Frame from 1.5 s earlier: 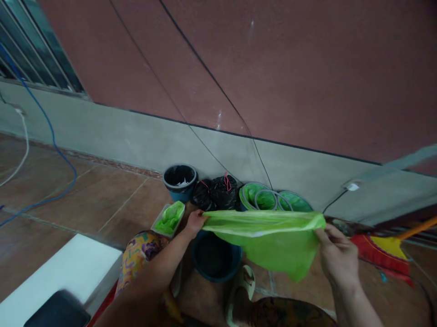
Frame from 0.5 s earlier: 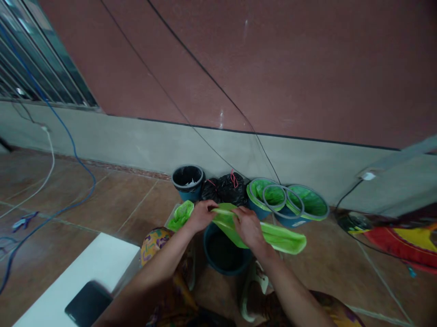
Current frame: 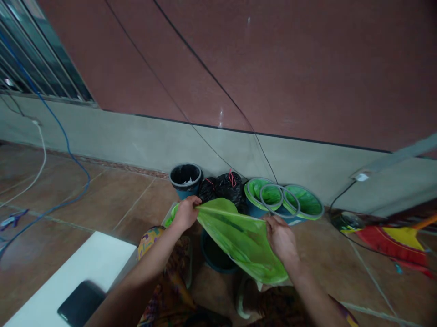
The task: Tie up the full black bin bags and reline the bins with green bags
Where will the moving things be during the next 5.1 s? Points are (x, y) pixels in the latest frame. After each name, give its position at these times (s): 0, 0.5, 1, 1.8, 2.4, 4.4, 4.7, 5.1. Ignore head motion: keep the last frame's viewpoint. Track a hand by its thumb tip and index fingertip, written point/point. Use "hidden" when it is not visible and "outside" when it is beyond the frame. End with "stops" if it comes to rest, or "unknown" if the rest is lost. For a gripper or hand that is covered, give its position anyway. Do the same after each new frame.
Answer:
green plastic bin bag: (240, 238) (235, 233) (244, 233) (299, 254) (285, 244) (255, 239) (251, 235) (256, 229)
left hand: (196, 210)/(202, 205) (207, 219)/(216, 214) (219, 222)/(221, 200) (219, 213)/(221, 214) (235, 219)/(238, 222) (199, 200)/(197, 204) (202, 206)/(201, 205) (203, 207)/(200, 212)
right hand: (268, 224)/(262, 222) (241, 234)/(244, 209) (241, 226)/(231, 216) (361, 210)/(356, 213) (329, 211)/(327, 212) unknown

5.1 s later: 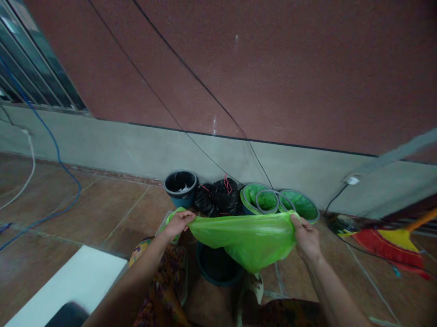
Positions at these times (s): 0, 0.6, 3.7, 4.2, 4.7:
green plastic bin bag: (251, 238) (256, 240) (233, 258) (225, 254) (217, 242)
left hand: (197, 216)/(194, 221) (201, 231)/(202, 224) (218, 269)/(225, 249) (217, 233)/(217, 239) (211, 224)/(211, 229)
right hand: (291, 215)/(287, 218) (295, 217)/(295, 224) (242, 258)/(242, 250) (228, 241)/(230, 239) (219, 249)/(223, 236)

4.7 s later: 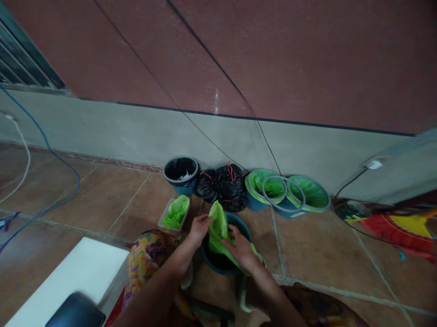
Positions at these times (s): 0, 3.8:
green plastic bin bag: (221, 234) (225, 243)
left hand: (214, 217)/(214, 221) (215, 225)/(203, 215)
right hand: (224, 242)/(227, 227) (234, 224)/(236, 216)

